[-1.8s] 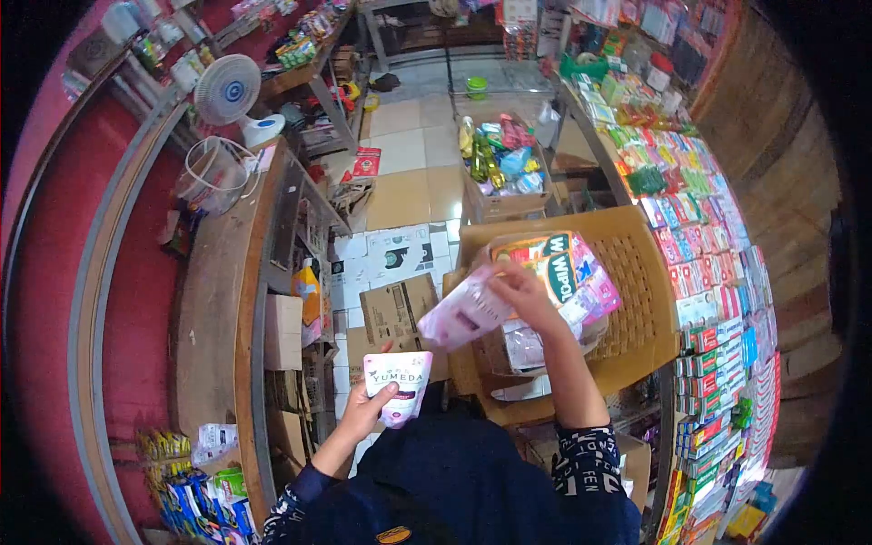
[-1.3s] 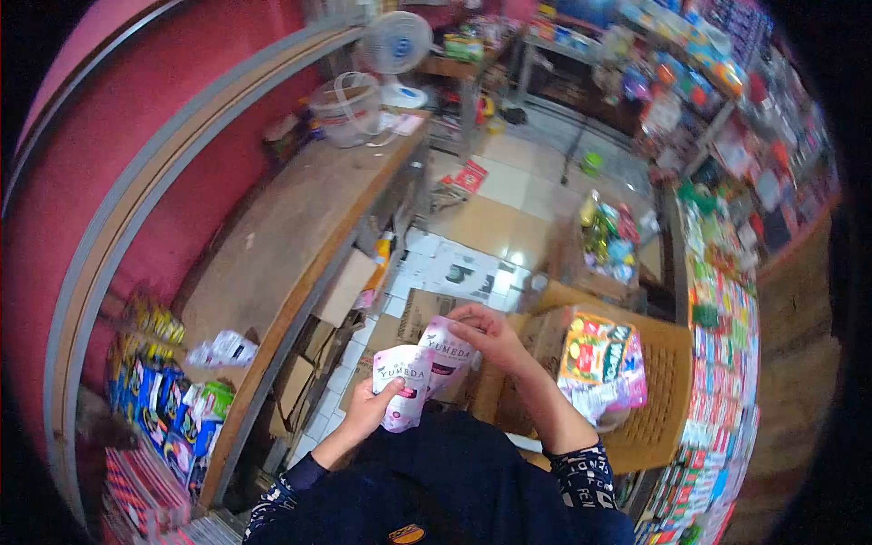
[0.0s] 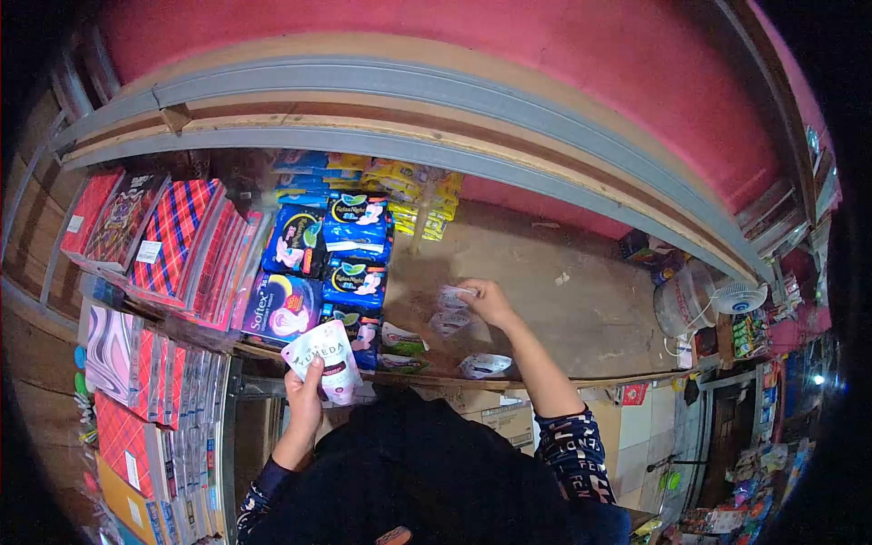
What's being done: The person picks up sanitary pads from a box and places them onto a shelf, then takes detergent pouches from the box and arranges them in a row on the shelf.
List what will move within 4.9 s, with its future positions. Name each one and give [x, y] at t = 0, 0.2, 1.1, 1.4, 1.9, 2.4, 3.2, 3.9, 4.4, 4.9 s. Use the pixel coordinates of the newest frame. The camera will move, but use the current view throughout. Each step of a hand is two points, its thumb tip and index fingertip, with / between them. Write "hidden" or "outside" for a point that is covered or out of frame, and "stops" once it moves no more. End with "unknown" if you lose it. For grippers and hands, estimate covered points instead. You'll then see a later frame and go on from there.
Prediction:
pink Yumeda pouch: [328, 362] [337, 359] [461, 258] [456, 272] [451, 279] stops
left hand: [317, 360]/[322, 350] [326, 356]/[331, 346] [446, 268]/[434, 232] [447, 289]/[444, 271] [437, 289]/[440, 274] [432, 287]/[437, 269] [561, 482]/[570, 479] outside outside outside
right hand: [458, 295]/[458, 291] [457, 294]/[458, 285] [494, 246]/[491, 239] [478, 264]/[477, 260] [465, 275]/[464, 271] [489, 283]/[491, 266] [582, 470]/[586, 458] outside outside outside

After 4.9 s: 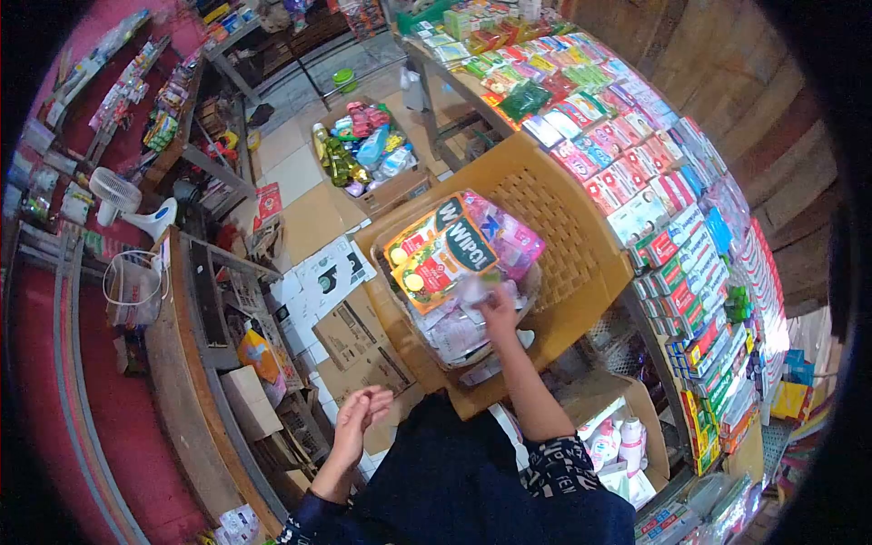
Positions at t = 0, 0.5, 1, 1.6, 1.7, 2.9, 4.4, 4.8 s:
purple and white Yumeda pouch: [480, 287] [370, 415] [360, 424] [323, 414] [308, 428] outside outside outside
pink Yumeda pouch: hidden [499, 302] [484, 298] [414, 331] [371, 382] [235, 527] [199, 535] [219, 537]
left hand: [362, 397]/[377, 386] [356, 390]/[369, 387] [347, 401]/[353, 395] [299, 392]/[317, 378] [283, 400]/[304, 384] [256, 539]/[244, 526] outside outside
right hand: [471, 303]/[477, 291] [430, 358]/[424, 341] [478, 319]/[483, 317] [442, 295]/[440, 302] [387, 327]/[383, 332] [209, 508]/[216, 509] [189, 531]/[189, 530] [210, 533]/[210, 532]

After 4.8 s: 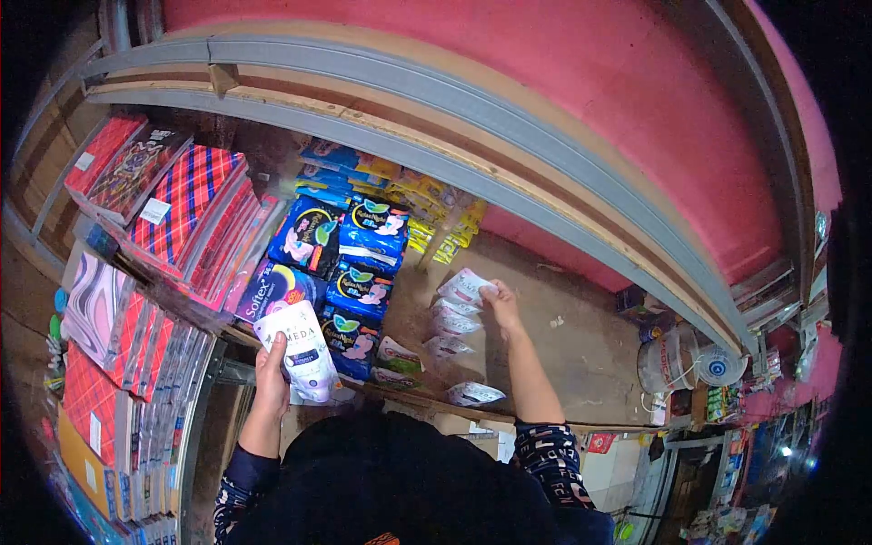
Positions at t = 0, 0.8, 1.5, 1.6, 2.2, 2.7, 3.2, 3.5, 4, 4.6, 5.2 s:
purple and white Yumeda pouch: [300, 352] [321, 340] [516, 348] [518, 353] [479, 375] stops
left hand: [279, 333]/[293, 326] [301, 317]/[317, 318] [484, 355]/[494, 321] [475, 360]/[485, 329] [460, 375]/[459, 348] [462, 378]/[459, 349] [453, 381]/[459, 354] [456, 388]/[467, 371] [519, 481]/[527, 468] outside outside
right hand: [481, 287]/[482, 288] [475, 284]/[481, 270] [547, 349]/[550, 344] [547, 354]/[550, 349] [503, 376]/[501, 371] [503, 377]/[501, 372] [503, 384]/[501, 369] [533, 397]/[539, 378] [555, 501]/[560, 489] outside outside

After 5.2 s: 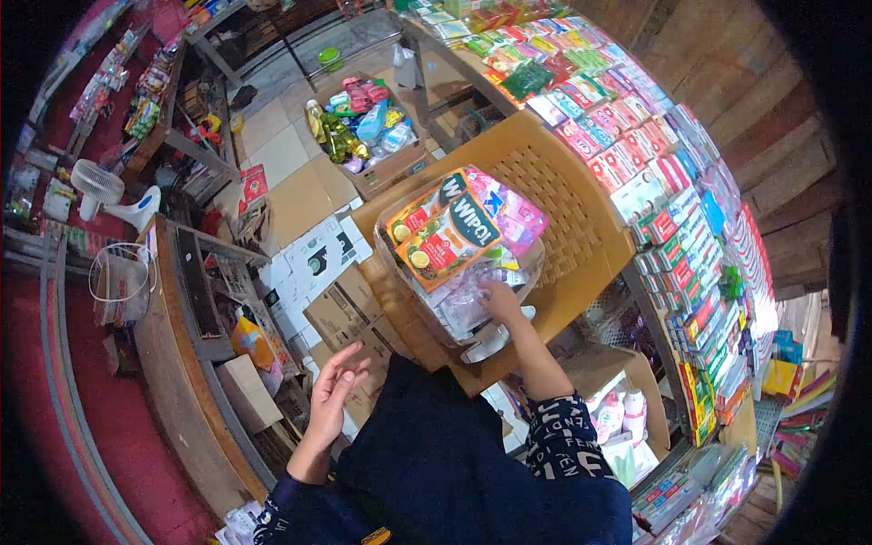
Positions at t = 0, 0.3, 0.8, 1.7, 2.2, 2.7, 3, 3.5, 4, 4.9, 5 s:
pink Yumeda pouch: [473, 290] [467, 289] [471, 272] [323, 381] [323, 392] [327, 409] [286, 442] [253, 536] outside outside outside
pink Yumeda pouch: hidden hidden [460, 302] [460, 308] [464, 312] [403, 340] [307, 403] [233, 523] outside [202, 530] [208, 534]
left hand: [350, 372]/[355, 348] [342, 369]/[348, 347] [367, 363]/[366, 340] [321, 379]/[339, 362] [323, 389]/[343, 376] [324, 404]/[344, 383] [285, 438]/[300, 416] [253, 531]/[253, 513] outside outside outside
right hand: [479, 300]/[479, 286] [479, 301]/[479, 284] [493, 284]/[495, 278] [465, 313]/[475, 290] [476, 310]/[478, 307] [423, 347]/[407, 339] [333, 410]/[320, 409] [225, 507]/[221, 497] [194, 531]/[194, 527] [197, 526]/[197, 524] [202, 529]/[203, 527]

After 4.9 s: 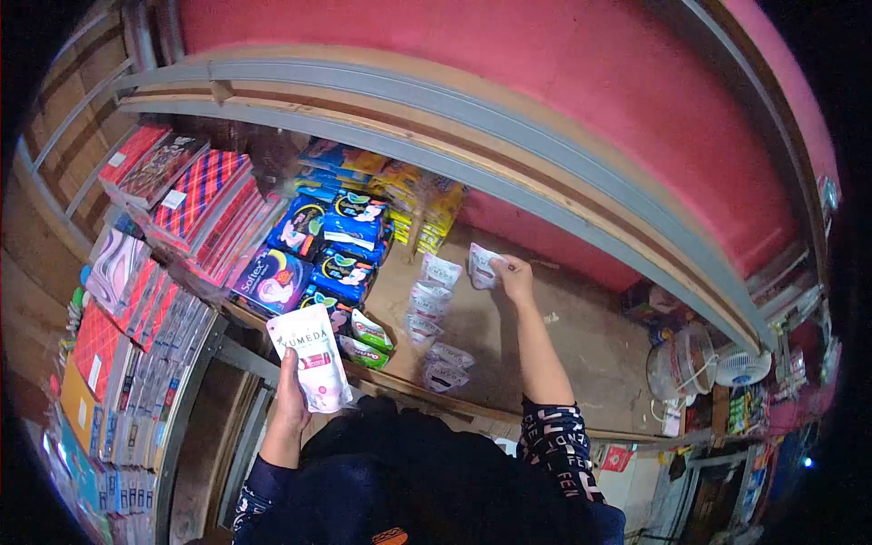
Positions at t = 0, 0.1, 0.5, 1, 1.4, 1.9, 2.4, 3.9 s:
pink Yumeda pouch: [311, 358] [305, 360] [287, 343] [300, 318] [349, 327] [497, 231] [448, 242] [454, 236]
pink Yumeda pouch: [484, 266] [471, 258] [443, 259] [446, 255] stops
left hand: [283, 348]/[312, 342] [279, 352]/[308, 344] [264, 335]/[292, 331] [281, 307]/[306, 309] [338, 312]/[363, 325] [326, 305]/[348, 301] [308, 309]/[327, 305] [358, 316]/[378, 319]
right hand: [492, 260]/[492, 259] [481, 252]/[480, 252] [450, 256]/[448, 256] [456, 258]/[456, 251] [392, 301]/[385, 281] [517, 243]/[522, 240] [458, 240]/[462, 237] [534, 344]/[535, 334]

